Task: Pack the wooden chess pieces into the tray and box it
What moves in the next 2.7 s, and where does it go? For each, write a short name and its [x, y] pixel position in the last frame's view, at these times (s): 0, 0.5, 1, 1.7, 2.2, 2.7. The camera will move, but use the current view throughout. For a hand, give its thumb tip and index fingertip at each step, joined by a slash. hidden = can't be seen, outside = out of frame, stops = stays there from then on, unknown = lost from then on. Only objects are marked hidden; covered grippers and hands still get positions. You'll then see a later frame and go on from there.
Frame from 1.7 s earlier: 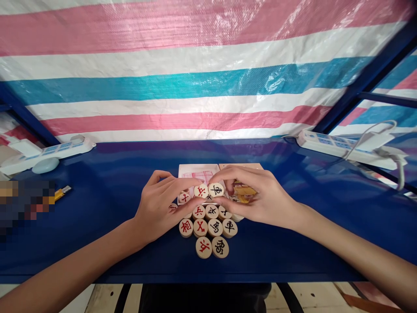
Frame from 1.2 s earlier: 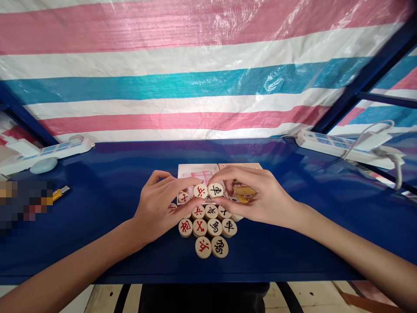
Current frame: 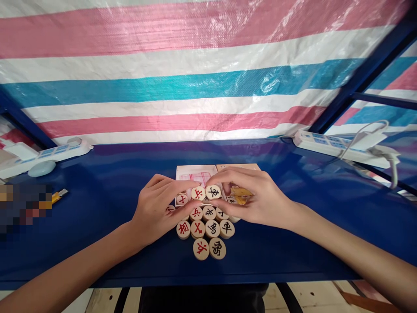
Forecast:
wooden chess piece, red soldier 兵: [198, 194] [198, 192] [197, 192] [197, 195] [193, 182] [197, 190]
wooden chess piece, black chariot 車: [213, 192] [212, 193] [212, 191] [212, 192] [212, 177] [207, 187]
left hand: [199, 200]/[198, 188] [198, 198]/[198, 187] [198, 200]/[198, 187] [200, 203]/[197, 188] [193, 188]/[195, 180] [192, 183]/[196, 183]
right hand: [216, 204]/[209, 187] [216, 206]/[209, 187] [217, 204]/[209, 186] [218, 205]/[211, 187] [216, 187]/[213, 175] [213, 189]/[208, 185]

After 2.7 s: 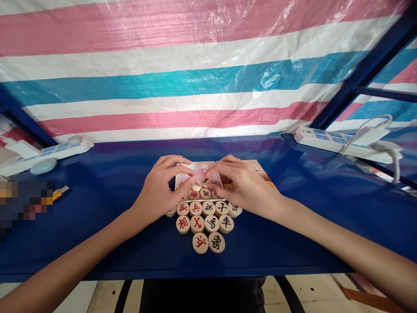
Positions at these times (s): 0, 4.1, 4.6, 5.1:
right hand: [212, 185]/[208, 181] [220, 182]/[210, 172] [224, 181]/[221, 178] [233, 199]/[229, 191]

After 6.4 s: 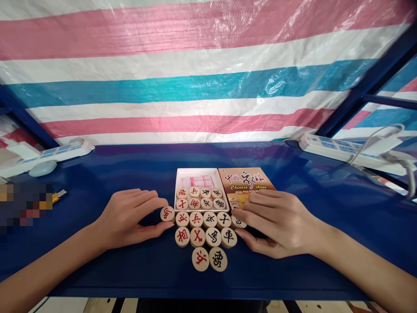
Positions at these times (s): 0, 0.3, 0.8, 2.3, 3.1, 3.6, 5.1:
wooden chess piece, red horse 馬: [167, 215] [168, 214] [167, 212] [166, 211] [190, 187] [195, 200] [192, 201]
wooden chess piece, black horse 馬: [238, 220] [239, 221] [240, 222] [242, 210] [210, 190] [210, 196] [208, 201]
left hand: [166, 219]/[166, 208] [167, 219]/[167, 208] [165, 217]/[167, 205] [165, 215]/[166, 205] [188, 195]/[197, 181] [194, 206]/[197, 193] [197, 207]/[192, 194]
right hand: [240, 228]/[235, 217] [239, 228]/[235, 218] [239, 229]/[236, 217] [240, 222]/[244, 205] [214, 201]/[208, 183] [214, 207]/[206, 193] [214, 214]/[209, 196]

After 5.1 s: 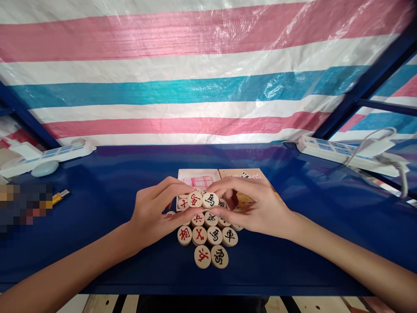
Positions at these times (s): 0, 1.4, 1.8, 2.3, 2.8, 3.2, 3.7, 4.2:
wooden chess piece, red horse 馬: [195, 200] [197, 204] [198, 206] [189, 182] [187, 183] [187, 184] [185, 184] [184, 182]
wooden chess piece, black horse 馬: [210, 200] [213, 203] [213, 204] [216, 180] stops
left hand: [199, 206]/[195, 193] [200, 212]/[199, 198] [204, 216]/[202, 199] [190, 187]/[191, 179] [184, 181]/[189, 178] [186, 184]/[191, 184] [182, 179]/[188, 180] [162, 226]/[170, 214]
right hand: [216, 213]/[211, 195] [219, 213]/[212, 196] [220, 215]/[211, 199] [220, 192]/[218, 180] [220, 186]/[212, 184] [220, 184]/[208, 180] [220, 184]/[207, 174] [260, 232]/[248, 221]

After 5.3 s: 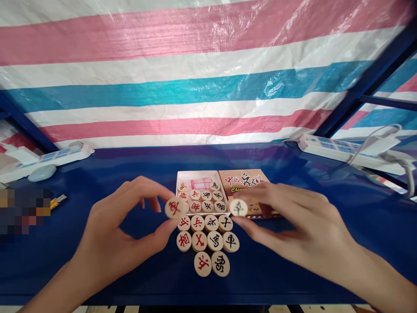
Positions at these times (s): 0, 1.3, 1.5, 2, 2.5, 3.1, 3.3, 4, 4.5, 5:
wooden chess piece, red chariot 車: [174, 208] [202, 200] [200, 200] [202, 206] stops
wooden chess piece, black soldier 卒: [238, 208] [217, 202] [215, 201] [216, 201] [214, 206] stops
left hand: [170, 214]/[169, 201] [193, 204]/[205, 193] [194, 205]/[205, 192] [193, 211]/[207, 199] [192, 210]/[202, 195] [191, 211]/[202, 200] [192, 211]/[202, 200] [192, 212]/[201, 202] [192, 211]/[204, 199] [192, 212]/[203, 199]
right hand: [243, 219]/[240, 202] [222, 212]/[215, 196] [222, 213]/[215, 196] [219, 212]/[214, 196] [218, 216]/[212, 198] stops

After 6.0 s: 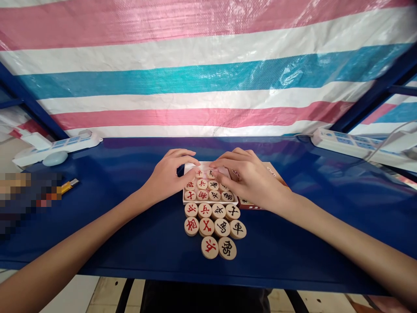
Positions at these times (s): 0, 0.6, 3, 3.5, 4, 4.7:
wooden chess piece, red soldier 兵: [209, 247] [209, 247] [209, 247] [211, 250] [211, 237] [206, 175]
wooden chess piece, black elephant 象: [227, 248] [227, 248] [227, 248] [231, 246] [235, 245] [220, 176]
left hand: [195, 170]/[200, 168] [194, 173]/[202, 173] [200, 253]/[202, 243] [203, 253]/[205, 242] [199, 237]/[205, 225] [201, 182]/[199, 174]

